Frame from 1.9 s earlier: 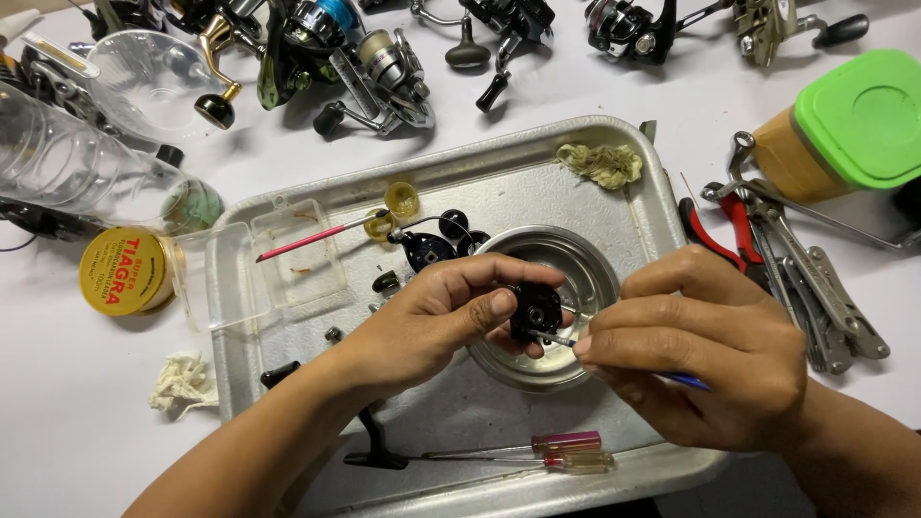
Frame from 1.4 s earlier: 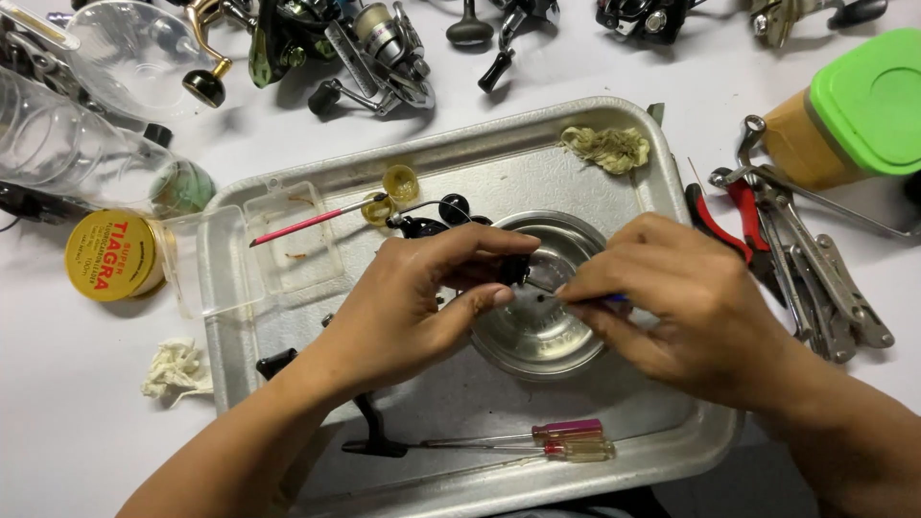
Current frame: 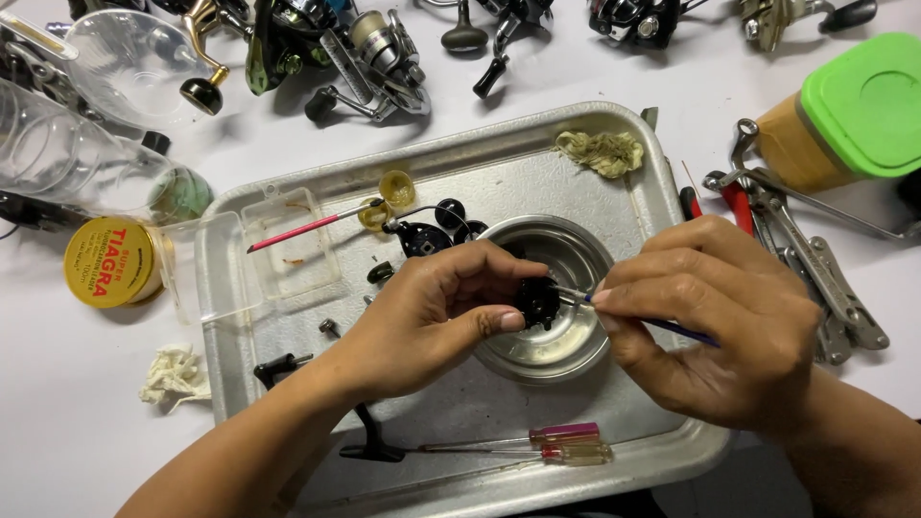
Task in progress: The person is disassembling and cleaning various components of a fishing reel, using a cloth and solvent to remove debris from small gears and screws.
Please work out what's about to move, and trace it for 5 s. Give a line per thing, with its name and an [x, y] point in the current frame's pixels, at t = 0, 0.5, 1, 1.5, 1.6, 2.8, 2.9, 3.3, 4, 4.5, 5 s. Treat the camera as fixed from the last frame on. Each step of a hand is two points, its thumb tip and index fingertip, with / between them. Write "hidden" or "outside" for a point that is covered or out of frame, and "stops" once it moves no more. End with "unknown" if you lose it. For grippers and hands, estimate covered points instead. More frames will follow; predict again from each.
black reel side cover: [537, 301] [536, 300] [529, 285] [514, 272] [517, 276] [528, 295] [527, 291] [522, 283] [537, 306] [534, 292] [531, 285]
blue-handled paintbrush: [640, 317] [622, 338] [636, 320] [596, 337] [621, 323] [614, 346] [634, 348] [558, 328] [623, 313] [594, 294] [580, 300]
left hand: [522, 318]/[542, 280] [518, 310]/[530, 280] [514, 301]/[525, 263] [502, 296]/[514, 246] [504, 300]/[518, 247] [513, 312]/[528, 269] [511, 309]/[526, 264] [505, 296]/[514, 255] [522, 315]/[540, 277] [518, 304]/[538, 268] [517, 298]/[539, 263]
right hand: [598, 304]/[600, 302] [574, 335]/[577, 327] [589, 313]/[597, 311] [568, 341]/[568, 337] [582, 332]/[580, 326] [577, 349]/[576, 333] [594, 342]/[598, 333] [568, 335]/[570, 330] [588, 315]/[588, 307] [588, 308]/[592, 296] [577, 312]/[579, 301]

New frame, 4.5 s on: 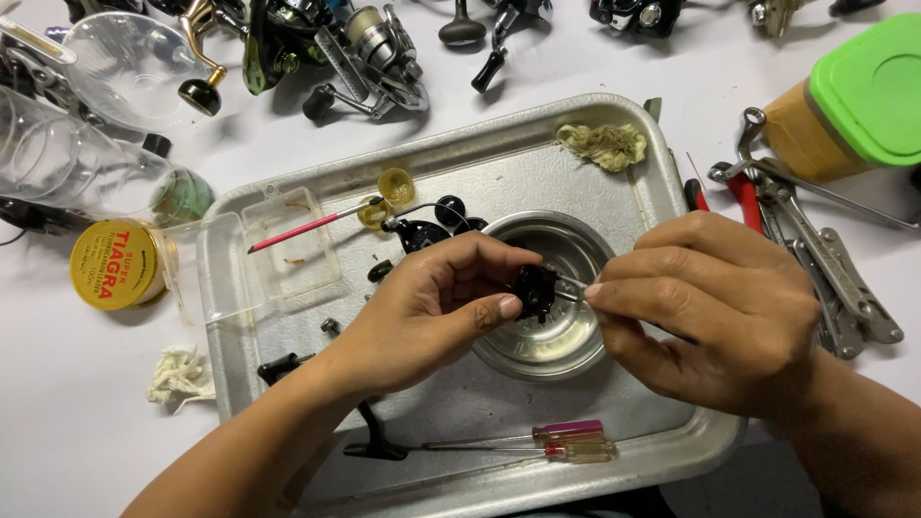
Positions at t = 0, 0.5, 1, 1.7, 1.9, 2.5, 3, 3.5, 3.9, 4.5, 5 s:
black reel side cover: [534, 291] [530, 283] [531, 279] [535, 283] [519, 279] [514, 277] [541, 301] stops
blue-handled paintbrush: [593, 292] [578, 299] [579, 300] [613, 323] [615, 315] [552, 334] [617, 299] [594, 318] [605, 292] [581, 302] [577, 328]
right hand: [587, 306]/[591, 294] [576, 311]/[578, 299] [574, 312]/[579, 303] [569, 319]/[569, 314] [573, 310]/[580, 307] [558, 325]/[564, 326] [589, 304]/[600, 298] [588, 334]/[594, 319] [599, 305]/[614, 299] [579, 318]/[588, 306] [579, 339]/[590, 328]

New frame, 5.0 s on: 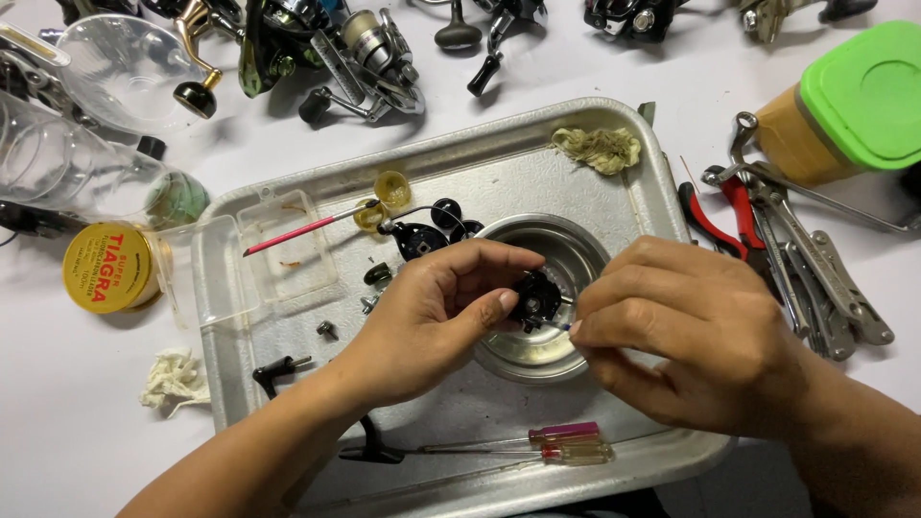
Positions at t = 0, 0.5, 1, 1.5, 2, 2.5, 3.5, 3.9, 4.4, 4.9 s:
black reel side cover: [534, 301] [515, 278] [519, 291] [524, 292] [517, 296] [522, 306] [521, 300] [530, 302] [516, 278] [515, 277]
blue-handled paintbrush: [573, 329] [570, 307] [612, 310] [580, 314] [548, 323] [598, 332] [611, 285] [651, 281] [626, 297] [612, 300]
left hand: [515, 297]/[541, 266] [494, 295]/[527, 258] [518, 296]/[521, 275] [527, 295]/[520, 281] [495, 291]/[510, 281] [501, 303]/[502, 304] [509, 292]/[505, 296] [513, 278]/[503, 295] [497, 284]/[488, 287] [494, 280]/[493, 268]
right hand: [575, 341]/[586, 330] [568, 314]/[576, 315] [605, 320]/[617, 311] [572, 336]/[580, 327] [558, 332]/[556, 325] [572, 337]/[575, 333] [585, 297]/[588, 289] [616, 275]/[628, 278] [609, 296]/[608, 294] [589, 304]/[592, 301]

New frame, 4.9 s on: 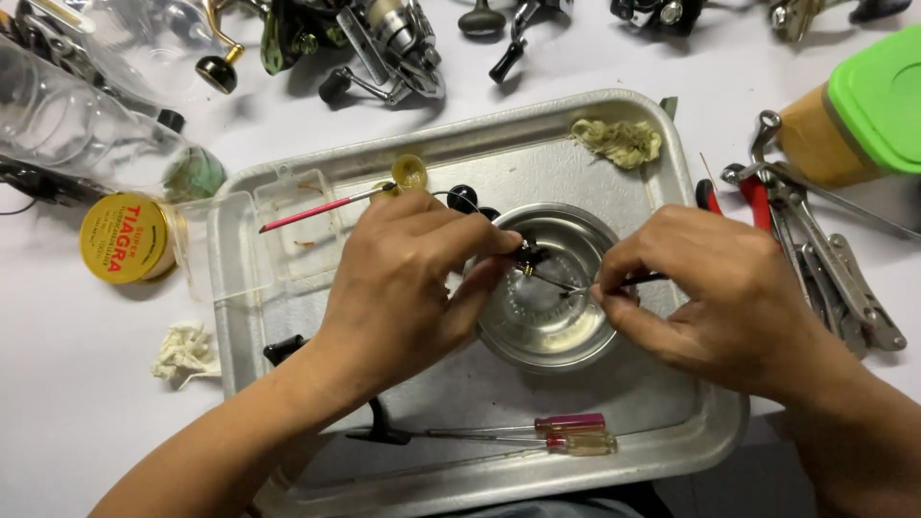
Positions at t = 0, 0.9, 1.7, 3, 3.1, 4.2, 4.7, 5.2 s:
black reel side cover: [527, 255] [454, 368] [507, 257] [551, 289] [558, 295] [431, 359] [408, 356] [322, 345]
blue-handled paintbrush: [622, 282] [583, 268] [612, 273] [612, 273] [612, 273] [601, 275] [594, 267] [594, 267]
stained yellowish rag: [617, 141] [617, 141] [617, 141] [617, 141] [617, 141] [617, 141] [615, 136] [486, 270]
left hand: [505, 256]/[505, 244] [433, 370]/[432, 370] [477, 267]/[477, 257] unknown
right hand: [599, 285]/[602, 281] [578, 278]/[577, 268] [654, 179]/[657, 161] [707, 228]/[717, 186] [686, 235]/[695, 196] [621, 273]/[633, 253] [648, 146]/[634, 119] [493, 293]/[483, 276]

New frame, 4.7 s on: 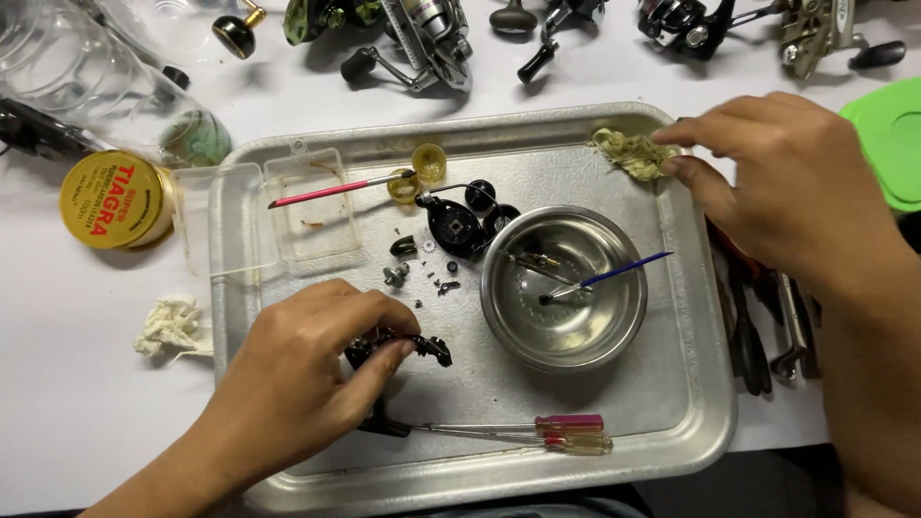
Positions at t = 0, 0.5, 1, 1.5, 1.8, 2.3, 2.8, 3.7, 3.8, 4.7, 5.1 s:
black reel side cover: [429, 348] [345, 333] [381, 359] [463, 369] [485, 347] [485, 347] [485, 347] [485, 347] [485, 347] [485, 347] hidden
blue-handled paintbrush: [607, 275] [607, 275] [607, 275] [607, 275] [612, 268] [633, 278] [639, 293] [563, 257] [557, 248] [530, 233] [574, 258]
stained yellowish rag: [635, 152] [510, 269] [465, 367] [515, 387] stops
left hand: [404, 350]/[408, 339] [324, 336]/[327, 326] [364, 355]/[363, 345] [455, 354]/[452, 355] [459, 315]/[491, 281] [517, 265]/[562, 248] [526, 310]/[576, 284] [591, 285]/[596, 269] [579, 270]/[579, 256] [554, 255]/[553, 246] [547, 284]/[542, 276]
right hand: [669, 165]/[659, 138] [525, 291]/[517, 274] [474, 392]/[491, 393] [642, 280]/[642, 241] [641, 280]/[642, 254] [661, 281]/[676, 279] [658, 299]/[677, 293] [696, 280]/[580, 261] [685, 289]/[567, 280] [724, 256]/[589, 248] [748, 259]/[619, 232]

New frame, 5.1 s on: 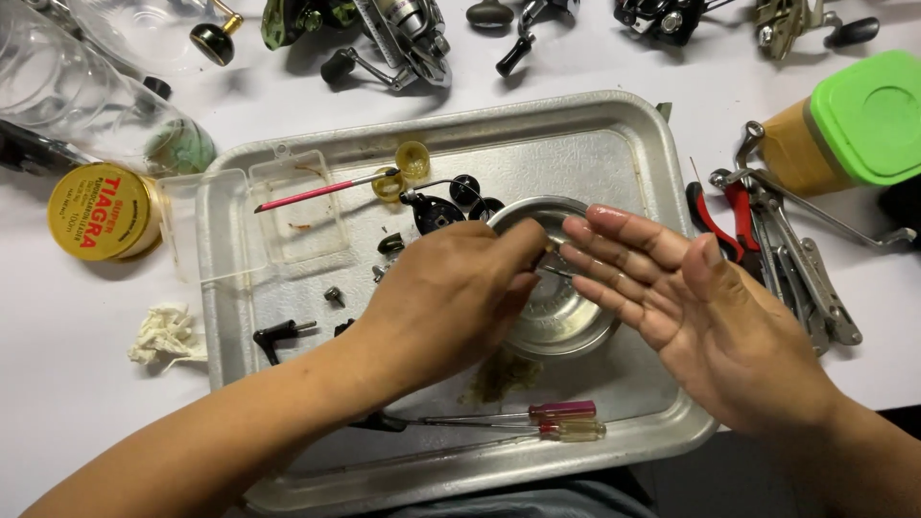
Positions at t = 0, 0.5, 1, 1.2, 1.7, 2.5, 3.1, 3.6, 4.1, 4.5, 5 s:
black reel side cover: hidden hidden hidden hidden [462, 319] [466, 370] stops
blue-handled paintbrush: [551, 249] [560, 264] [570, 280] [595, 265] [604, 263] [613, 280] [627, 273] [622, 220] [601, 261] [640, 269] [634, 268]
thin metal reel shaft: [555, 270] [555, 270] [555, 270] [555, 270] [555, 270] [555, 270] hidden hidden [546, 242] [550, 255] [546, 255]
left hand: [524, 275]/[517, 268] [540, 277]/[539, 260] [557, 282]/[536, 272] [513, 322]/[485, 310] [435, 325]/[432, 356] [450, 355]/[433, 373] [567, 266]/[540, 272] [579, 247]/[551, 247] [500, 261]/[504, 266] [511, 289]/[525, 259] [518, 292]/[532, 239]
right hand: [704, 240]/[590, 221] [649, 265]/[568, 238] [559, 280]/[556, 245] [575, 263]/[566, 253] [580, 273]/[586, 260] [587, 290]/[589, 278] [604, 284]/[605, 266] [607, 238]/[610, 222] [587, 269]/[596, 247] [620, 266]/[625, 264] [612, 263]/[620, 260]

